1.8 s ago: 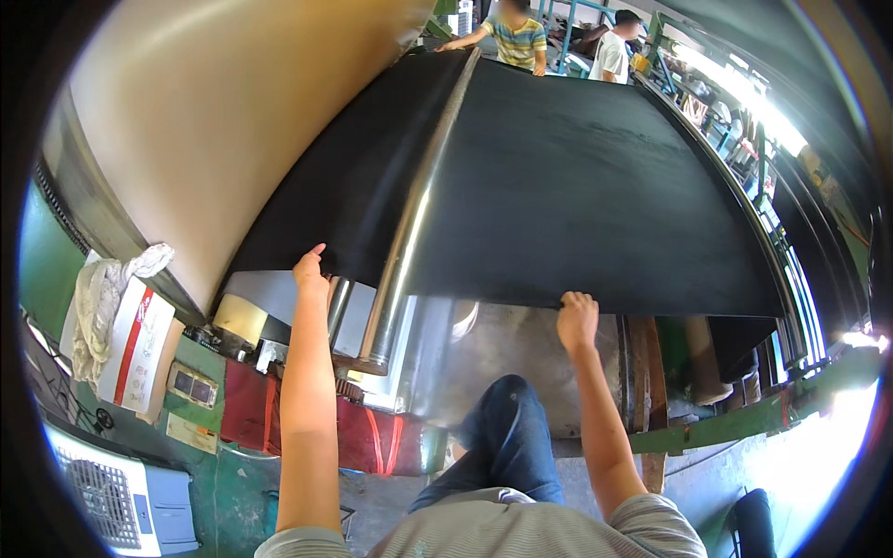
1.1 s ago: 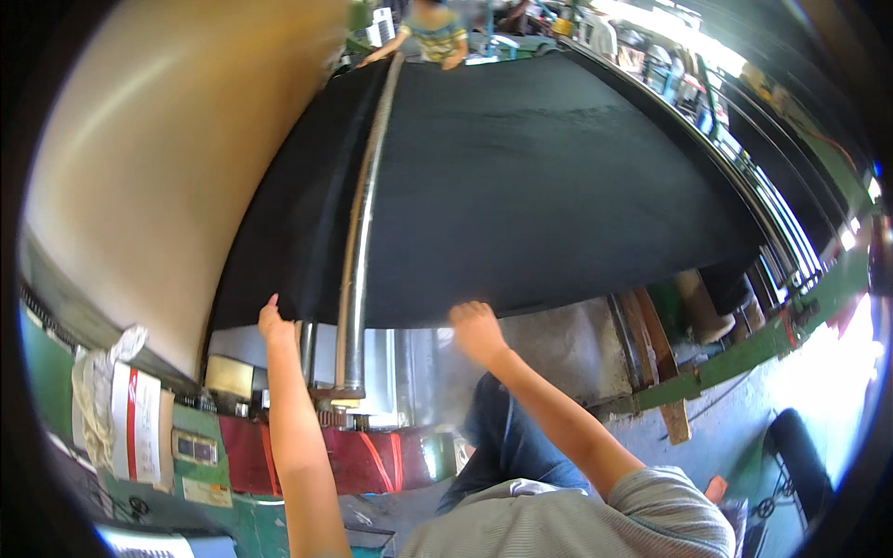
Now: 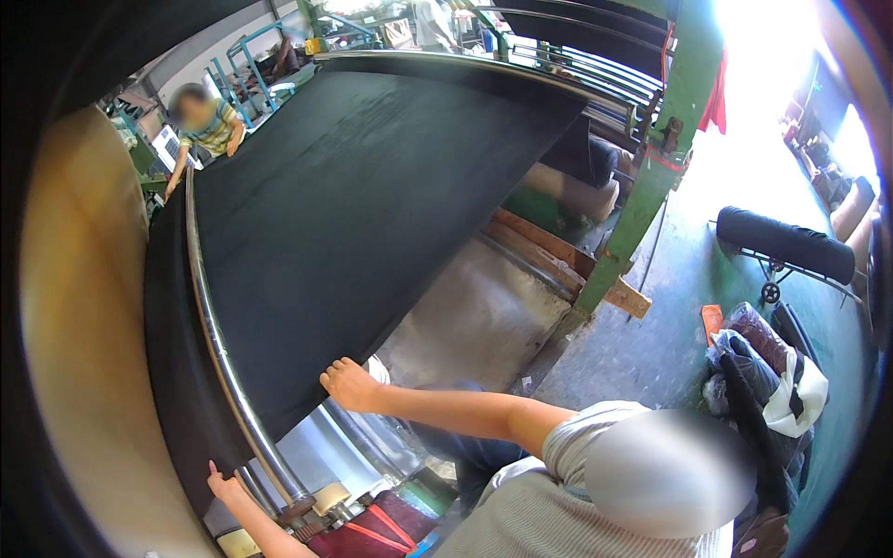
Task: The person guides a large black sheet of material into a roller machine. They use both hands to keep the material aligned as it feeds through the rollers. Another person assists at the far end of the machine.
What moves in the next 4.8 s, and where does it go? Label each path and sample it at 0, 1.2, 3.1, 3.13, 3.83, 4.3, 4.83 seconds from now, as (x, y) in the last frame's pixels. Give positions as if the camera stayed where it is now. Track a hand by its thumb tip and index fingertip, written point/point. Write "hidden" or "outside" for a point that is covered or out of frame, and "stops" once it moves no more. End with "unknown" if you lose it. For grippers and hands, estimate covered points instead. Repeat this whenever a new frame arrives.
large black sheet of material: (335, 223) (339, 225) (290, 265) (286, 268) (271, 264) (271, 269) (266, 263)
right hand: (333, 388)/(335, 384) (333, 393)/(333, 388) (353, 359)/(353, 358) (351, 365)/(351, 363) (365, 319)/(363, 318) (344, 372)/(343, 370) (359, 325)/(350, 320)

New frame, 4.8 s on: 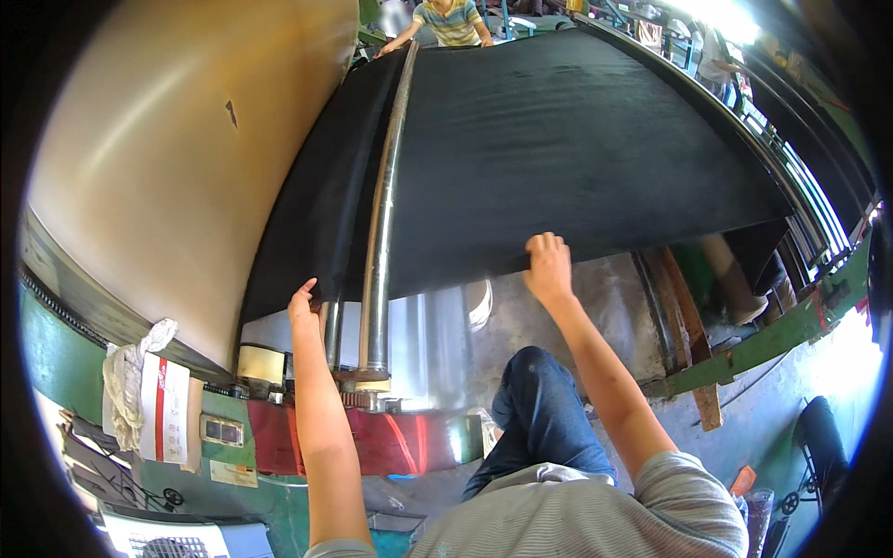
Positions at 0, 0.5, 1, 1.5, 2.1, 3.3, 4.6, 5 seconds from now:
large black sheet of material: (486, 156) (502, 171) (524, 159) (531, 160) (524, 164) (527, 163) (528, 159) (533, 156)
left hand: (310, 293)/(313, 276) (300, 284)/(302, 281) (296, 293)/(297, 280) (298, 292)/(300, 277) (288, 291)/(293, 282) (297, 295)/(298, 279) stops
right hand: (535, 262)/(532, 252) (511, 291)/(512, 289) (494, 289)/(497, 281) (525, 287)/(528, 285) (482, 302)/(482, 295) (509, 285)/(508, 273) (499, 278)/(500, 267) (510, 279)/(512, 277)

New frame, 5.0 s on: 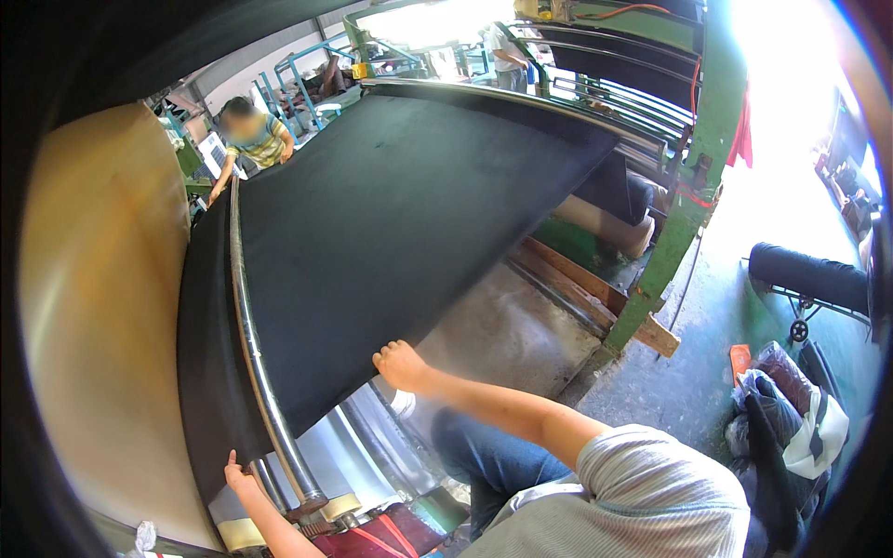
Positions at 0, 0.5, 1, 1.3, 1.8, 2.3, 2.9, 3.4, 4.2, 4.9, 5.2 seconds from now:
large black sheet of material: (352, 248) (354, 253) (356, 253) (357, 254) (356, 259) (356, 256) (357, 256) (351, 248) (359, 259) (358, 252) (331, 276)
right hand: (383, 367)/(385, 363) (358, 403)/(357, 398) (401, 347)/(403, 343) (387, 381)/(388, 377) (359, 392)/(358, 387) (391, 367)/(393, 366) (349, 412)/(350, 407) (395, 336)/(394, 331) (359, 402)/(359, 397) (398, 361)/(400, 357) (389, 380)/(388, 376)

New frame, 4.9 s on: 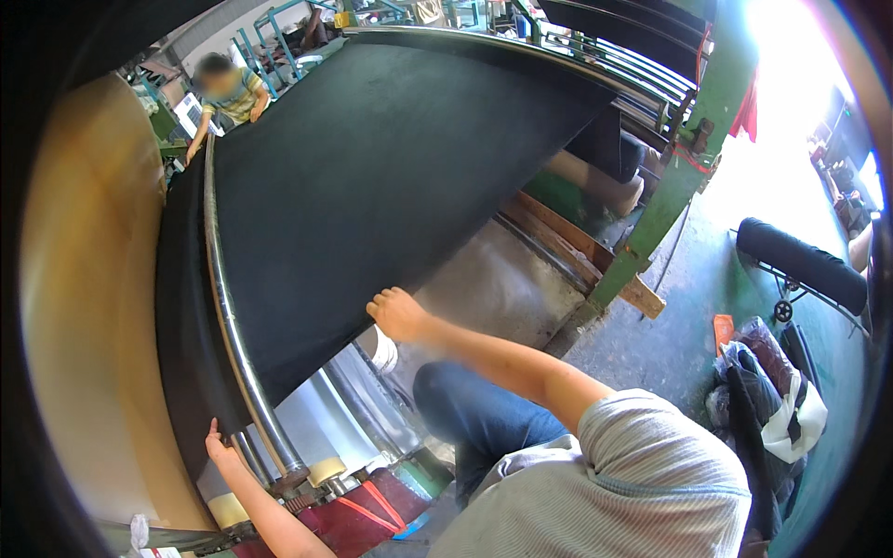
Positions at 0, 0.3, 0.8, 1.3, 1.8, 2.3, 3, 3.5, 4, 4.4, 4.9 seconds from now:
large black sheet of material: (335, 202) (306, 229) (266, 252) (255, 276) (256, 270) (257, 265) (256, 268) (262, 267) (255, 269) (261, 261) (257, 257)
right hand: (377, 318)/(379, 314) (368, 339)/(367, 335) (375, 306)/(366, 302) (421, 280)/(421, 277) (388, 319)/(383, 315) (319, 273)/(297, 233) (681, 251)/(610, 118) (665, 273)/(599, 152) (651, 275)/(590, 160) (512, 289)/(456, 207) (420, 246)/(403, 226)

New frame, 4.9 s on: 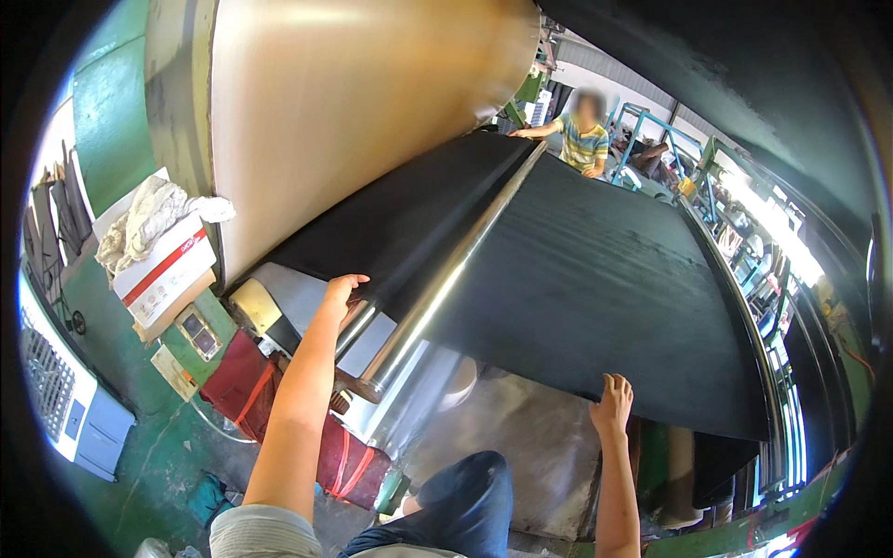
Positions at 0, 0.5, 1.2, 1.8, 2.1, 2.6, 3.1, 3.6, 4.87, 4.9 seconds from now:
left hand: (354, 284)/(363, 278) (342, 280)/(349, 276) (348, 283)/(358, 276) (345, 277)/(351, 275) (341, 279)/(350, 275) (333, 277)/(336, 275) (348, 279)/(357, 277) (338, 277)/(336, 274) stops
right hand: (596, 398)/(605, 377) (565, 412)/(564, 404) (510, 396)/(511, 392) (566, 408)/(568, 403) (537, 409)/(538, 403) (507, 397)/(508, 390) (573, 403)/(573, 398) (528, 403)/(527, 395) stops

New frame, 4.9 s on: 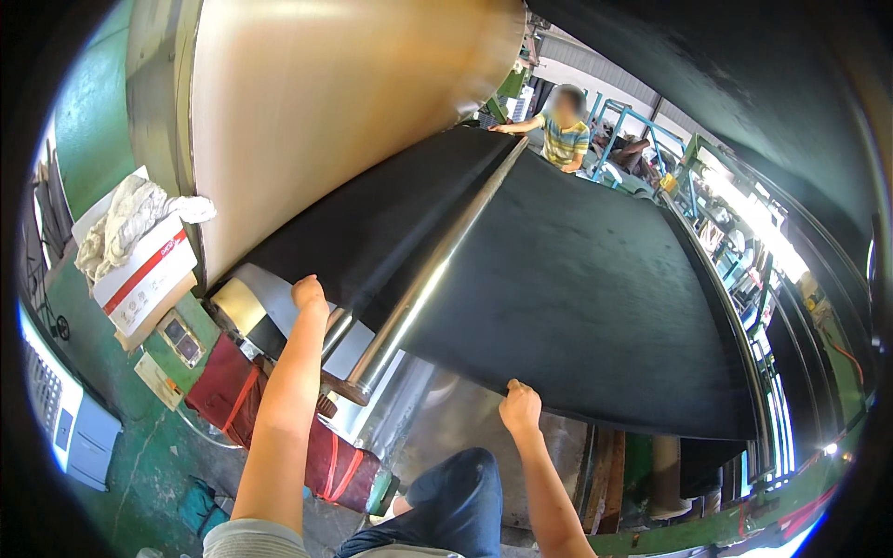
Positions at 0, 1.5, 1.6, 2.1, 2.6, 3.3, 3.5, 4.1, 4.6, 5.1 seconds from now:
left hand: (317, 275)/(315, 272) (308, 276)/(311, 272) (306, 276)/(308, 274) (324, 277)/(325, 273) (323, 278)/(328, 273) (323, 279)/(328, 275) (320, 278)/(325, 275) (323, 275)/(328, 274) (326, 279)/(333, 278) (305, 278)/(307, 274)
right hand: (513, 397)/(511, 389) (524, 406)/(524, 398) (517, 403)/(517, 395) (490, 392)/(491, 386) (571, 407)/(571, 401) (515, 397)/(514, 391) (498, 389)/(498, 385) (586, 406)/(587, 400) (539, 413)/(539, 406) (523, 403)/(523, 394)

